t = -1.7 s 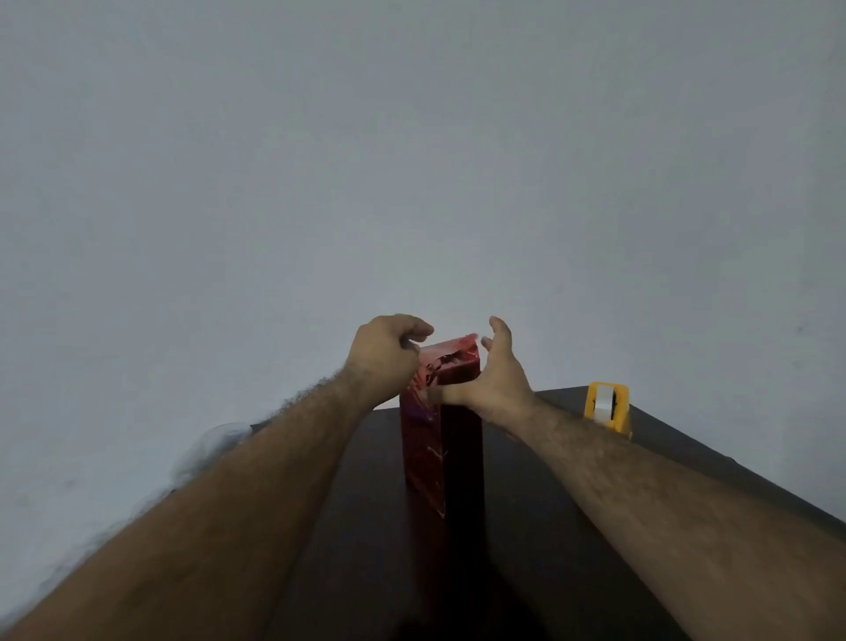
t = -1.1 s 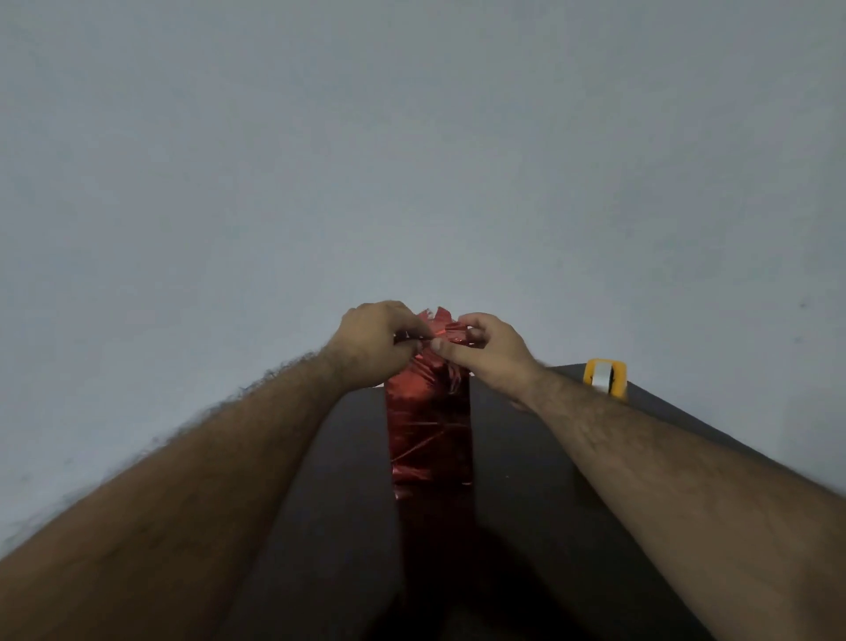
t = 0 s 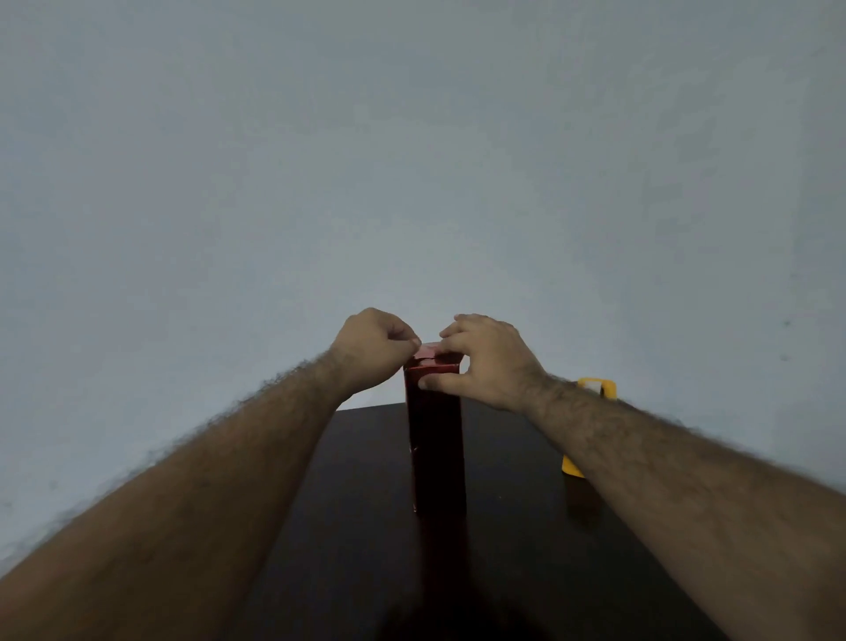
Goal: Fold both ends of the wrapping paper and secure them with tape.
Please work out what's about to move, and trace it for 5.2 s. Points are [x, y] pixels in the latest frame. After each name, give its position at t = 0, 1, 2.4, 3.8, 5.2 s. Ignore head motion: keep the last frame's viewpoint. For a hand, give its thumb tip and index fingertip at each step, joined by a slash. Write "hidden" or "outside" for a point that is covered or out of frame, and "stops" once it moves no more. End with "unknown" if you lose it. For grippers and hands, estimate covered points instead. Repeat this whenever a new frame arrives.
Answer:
red foil-wrapped box: [435, 430] [427, 425] [436, 409] [436, 409] [437, 423]
left hand: [411, 343]/[417, 348] [411, 353]/[420, 355] [443, 308]/[461, 304] [570, 416]/[574, 416] [402, 319]/[411, 322]
right hand: [422, 378]/[433, 354] [445, 373]/[432, 360] [547, 412]/[580, 375] [556, 449]/[619, 422] [442, 407]/[491, 337]

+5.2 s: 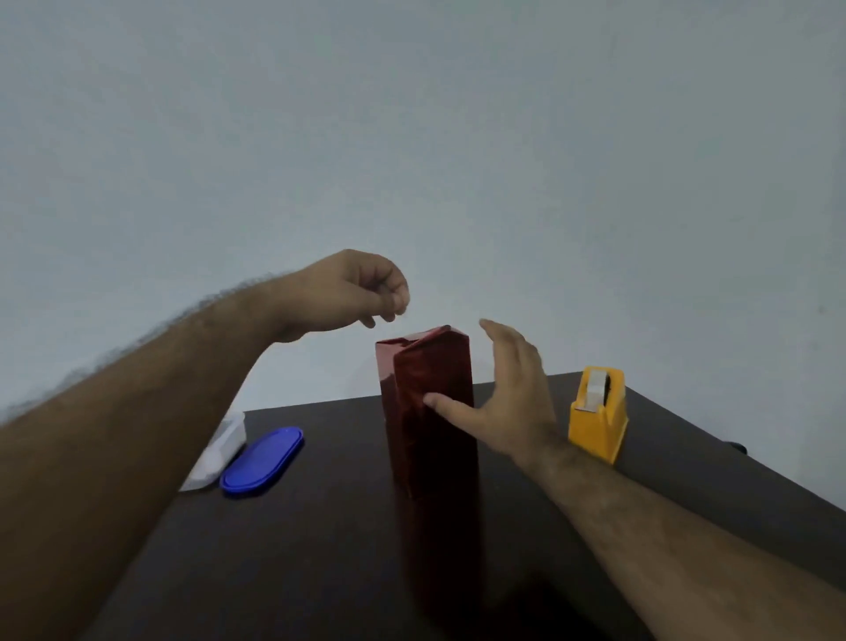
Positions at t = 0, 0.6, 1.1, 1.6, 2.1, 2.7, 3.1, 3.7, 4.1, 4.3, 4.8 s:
red foil-wrapped box: [428, 410] [424, 410] [426, 416] [427, 417] [425, 416] [426, 413] [427, 416] [428, 403] [446, 410] [449, 406] [456, 407]
piece of clear tape: hidden [378, 331] [411, 337] [413, 342] [415, 346] [408, 348] [410, 347] hidden hidden hidden hidden
left hand: [390, 304]/[399, 307] [365, 322]/[383, 328] [398, 328]/[411, 337] [405, 337]/[416, 340] [409, 346]/[426, 327] [406, 345]/[399, 337] [415, 344]/[383, 332] [427, 347]/[413, 346] [417, 329]/[413, 340] [418, 324]/[415, 338] [431, 332]/[424, 328]
right hand: [431, 393]/[485, 322] [401, 354]/[427, 343] [405, 364]/[420, 338] [401, 360]/[425, 339] [398, 361]/[419, 331] [401, 362]/[418, 345] [402, 361]/[420, 344] [448, 340]/[430, 332] [433, 314]/[434, 311] [435, 331]/[445, 320] [440, 338]/[457, 342]

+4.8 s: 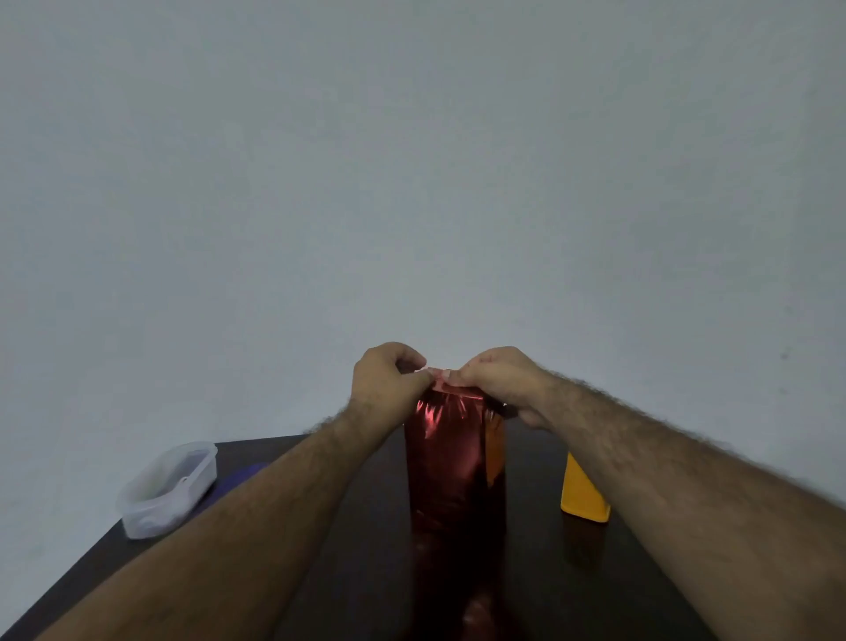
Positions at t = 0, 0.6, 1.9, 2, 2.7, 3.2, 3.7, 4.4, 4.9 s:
left hand: [433, 372]/[425, 368] [458, 375]/[463, 390] [456, 385]/[457, 379] [458, 385]/[457, 379] [455, 387]/[460, 383] [454, 382]/[453, 379] [447, 380]/[451, 379] [450, 379]/[460, 379] [451, 379]/[460, 385]
right hand: [443, 379]/[458, 383] [465, 389]/[464, 386] [476, 417]/[476, 408] [491, 431]/[484, 399] [471, 403]/[467, 385] [465, 415]/[487, 373] [537, 423]/[555, 463] [597, 444]/[591, 445] [600, 438]/[603, 448]

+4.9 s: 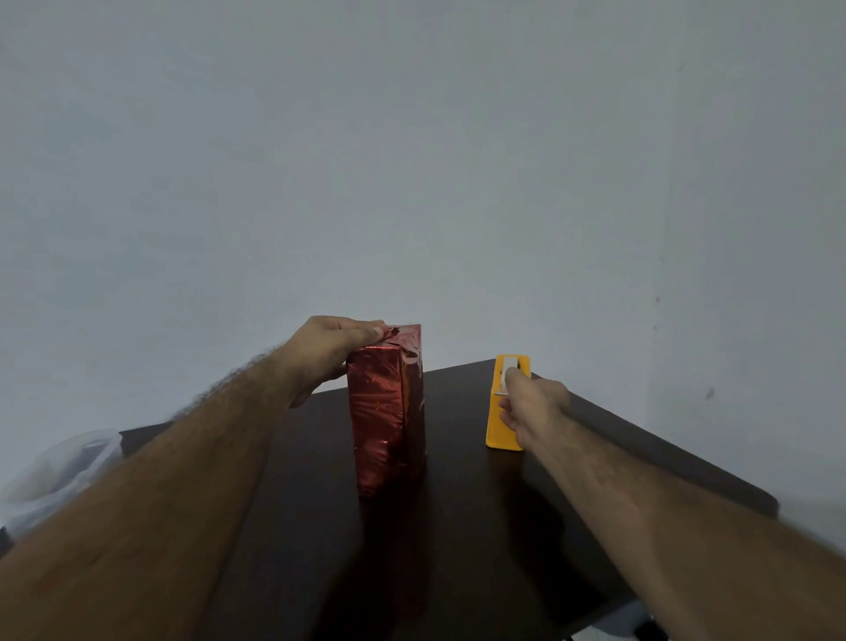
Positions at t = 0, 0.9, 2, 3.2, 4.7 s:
left hand: [379, 332]/[388, 338] [380, 332]/[387, 334] [396, 337]/[386, 343] [386, 339]/[386, 345] [415, 372]/[420, 335]
right hand: [517, 375]/[520, 384] [505, 408]/[503, 423] [411, 316]/[407, 320] [405, 337]/[400, 335] [422, 341]/[433, 335]

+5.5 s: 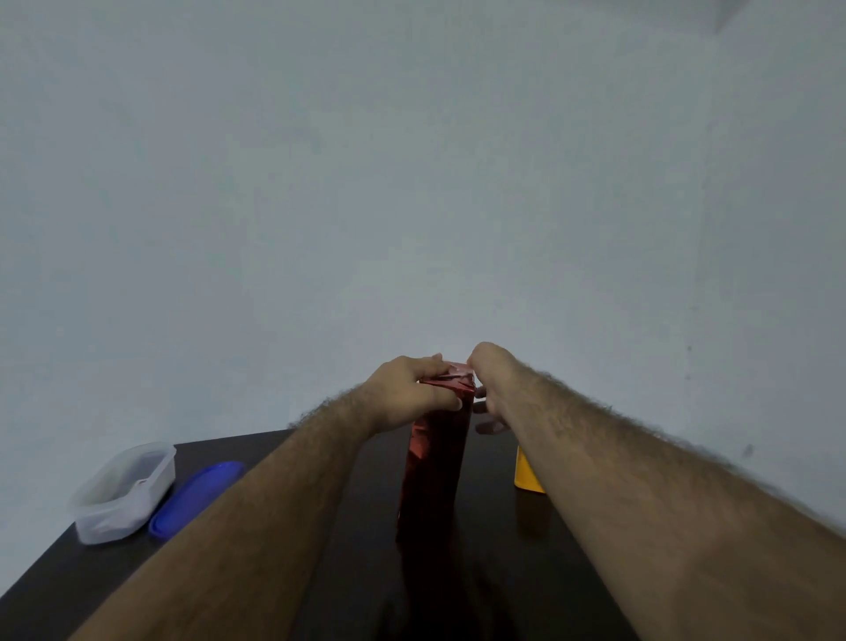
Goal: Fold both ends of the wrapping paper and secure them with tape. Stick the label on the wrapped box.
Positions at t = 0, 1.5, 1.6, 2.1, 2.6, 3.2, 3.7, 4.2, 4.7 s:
red foil-wrapped box: [435, 452] [398, 462] [393, 456] [389, 501] [400, 506] [399, 499] [399, 487] stops
left hand: [457, 404]/[458, 366] [454, 394]/[384, 362] [447, 384]/[371, 368] [386, 456]/[369, 467] [379, 470]/[356, 458] [376, 445]/[358, 430] [342, 443]/[330, 421] [111, 505]/[58, 483] [127, 503]/[93, 487]
right hand: [466, 372]/[460, 384] [450, 366]/[436, 389] [431, 360]/[413, 388] [392, 451]/[384, 466] [403, 465]/[406, 453] [398, 445]/[402, 432] [379, 412]/[384, 421] [182, 437]/[191, 453] [142, 465]/[136, 468]

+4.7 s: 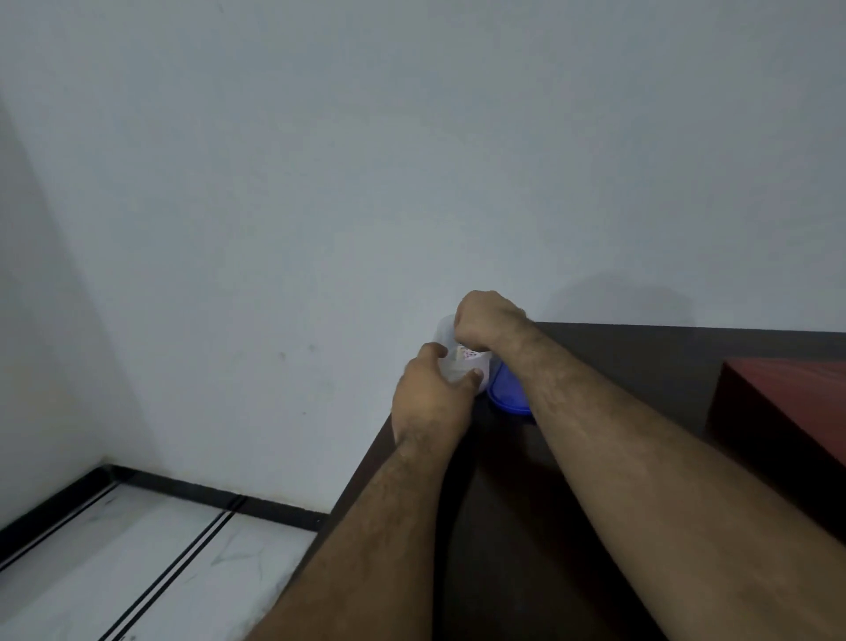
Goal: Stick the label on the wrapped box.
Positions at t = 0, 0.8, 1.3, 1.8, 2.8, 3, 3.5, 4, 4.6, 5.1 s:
small white label: [471, 354] [475, 328] [478, 311] [537, 347] [583, 334] [583, 334] [573, 382] [560, 419] [594, 353] [582, 378]
left hand: [473, 367]/[441, 344] [481, 368]/[452, 344] [487, 370]/[445, 329] [518, 322]/[546, 346] [547, 372]/[544, 365] [551, 379]/[546, 366] [530, 378]/[537, 390] [536, 397]/[543, 403] [551, 381]/[553, 391] [555, 380]/[571, 389]
right hand: [473, 333]/[465, 335] [473, 352]/[470, 345] [463, 318]/[467, 292] [547, 364]/[530, 349] [591, 373]/[600, 366] [592, 372]/[603, 365] [583, 378]/[591, 366] [554, 421]/[554, 406] [589, 367]/[613, 348] [576, 377]/[569, 377]

